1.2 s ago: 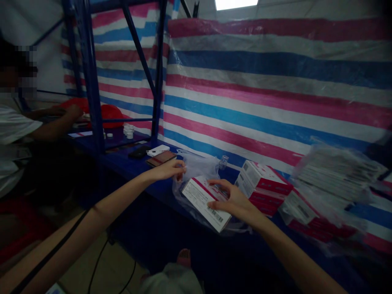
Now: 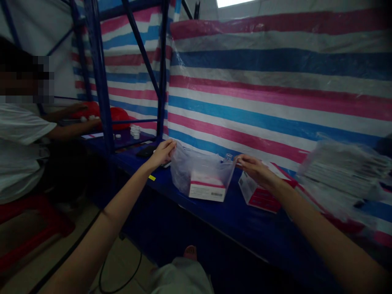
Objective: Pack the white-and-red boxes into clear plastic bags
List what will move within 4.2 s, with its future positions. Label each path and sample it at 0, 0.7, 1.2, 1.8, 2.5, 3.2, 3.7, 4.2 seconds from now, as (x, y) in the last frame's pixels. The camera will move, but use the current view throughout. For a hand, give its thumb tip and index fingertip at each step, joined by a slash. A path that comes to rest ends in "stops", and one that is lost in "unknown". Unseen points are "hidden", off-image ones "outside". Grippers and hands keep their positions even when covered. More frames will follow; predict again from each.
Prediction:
white-and-red box: (207, 186) (207, 186) (207, 186) (207, 186) (207, 186) (309, 192) (337, 196) hidden
clear plastic bag: (202, 172) (204, 187) (203, 189) (203, 191) (200, 188) (263, 186) (334, 195) hidden
clear plastic bag: hidden hidden hidden hidden hidden hidden (202, 169) (206, 176)
left hand: (176, 141)/(173, 148) (229, 190)/(224, 160) (205, 173)/(206, 180) (210, 173)/(208, 178) (192, 168)/(192, 171) (199, 174)/(199, 168) (194, 178)/(199, 176) (197, 175)/(198, 174)
right hand: (238, 159)/(233, 162) (220, 164)/(212, 165) (213, 176)/(212, 185) (212, 179)/(207, 179) (218, 212)/(217, 183) (280, 217)/(278, 164) (331, 183)/(352, 171) unknown

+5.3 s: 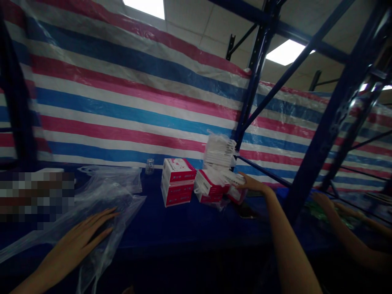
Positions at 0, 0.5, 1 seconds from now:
white-and-red box: hidden (225, 171) (205, 181)
clear plastic bag: hidden (226, 169) (207, 179)
left hand: (105, 229)/(116, 214) (107, 230)/(116, 214) (101, 222)/(111, 207)

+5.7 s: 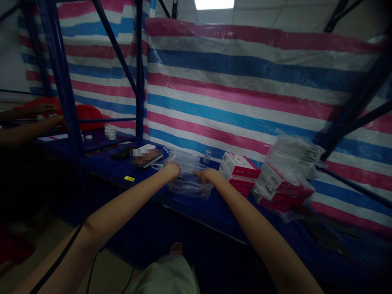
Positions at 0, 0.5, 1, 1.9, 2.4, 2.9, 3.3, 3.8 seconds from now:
white-and-red box: (241, 166) (241, 166) (223, 169) (189, 175) (190, 179) stops
clear plastic bag: (189, 180) (193, 180) (190, 177) (188, 177) (188, 174) (188, 169) (189, 173) (191, 173)
left hand: (175, 179)/(176, 175) (189, 162)/(192, 149) (177, 153)/(172, 158) (176, 157)/(176, 163) (171, 151)/(172, 156) (174, 142)/(175, 147) (205, 152)/(203, 151) unknown

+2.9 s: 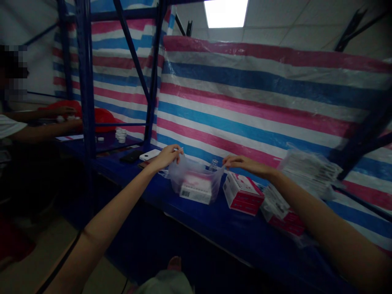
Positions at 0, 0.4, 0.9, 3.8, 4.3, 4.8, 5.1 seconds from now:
white-and-red box: (197, 188) (197, 188) (197, 188) hidden hidden hidden (301, 185)
clear plastic bag: (196, 179) (196, 183) (199, 183) hidden hidden hidden (301, 182)
left hand: (183, 150)/(183, 155) (213, 162)/(211, 161) unknown
right hand: (225, 165)/(223, 168) (199, 161)/(196, 157) (207, 162)/(200, 168) unknown

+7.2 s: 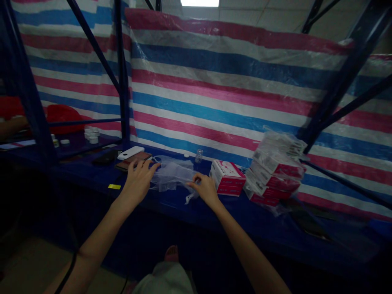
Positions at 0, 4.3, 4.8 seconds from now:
white-and-red box: (228, 173) (228, 171) (214, 169)
clear plastic bag: (175, 176) (183, 178) (183, 178)
left hand: (148, 175)/(163, 165) (176, 153)/(173, 138) (167, 155)/(159, 157)
right hand: (188, 182)/(192, 183) (218, 165)/(225, 156) unknown

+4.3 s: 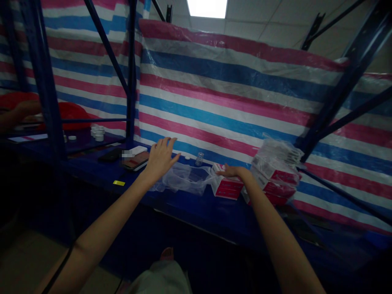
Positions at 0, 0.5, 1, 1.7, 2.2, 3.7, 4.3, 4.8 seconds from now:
white-and-red box: (227, 175) (214, 172) (193, 168) (181, 173) (185, 176) stops
clear plastic bag: (186, 179) (186, 179) (184, 180) (182, 174) (181, 170) (186, 175) (184, 173) (183, 175)
left hand: (180, 154)/(178, 141) (170, 156)/(162, 157) (172, 154)/(172, 159) (174, 158)/(171, 161) (166, 150)/(168, 152) unknown

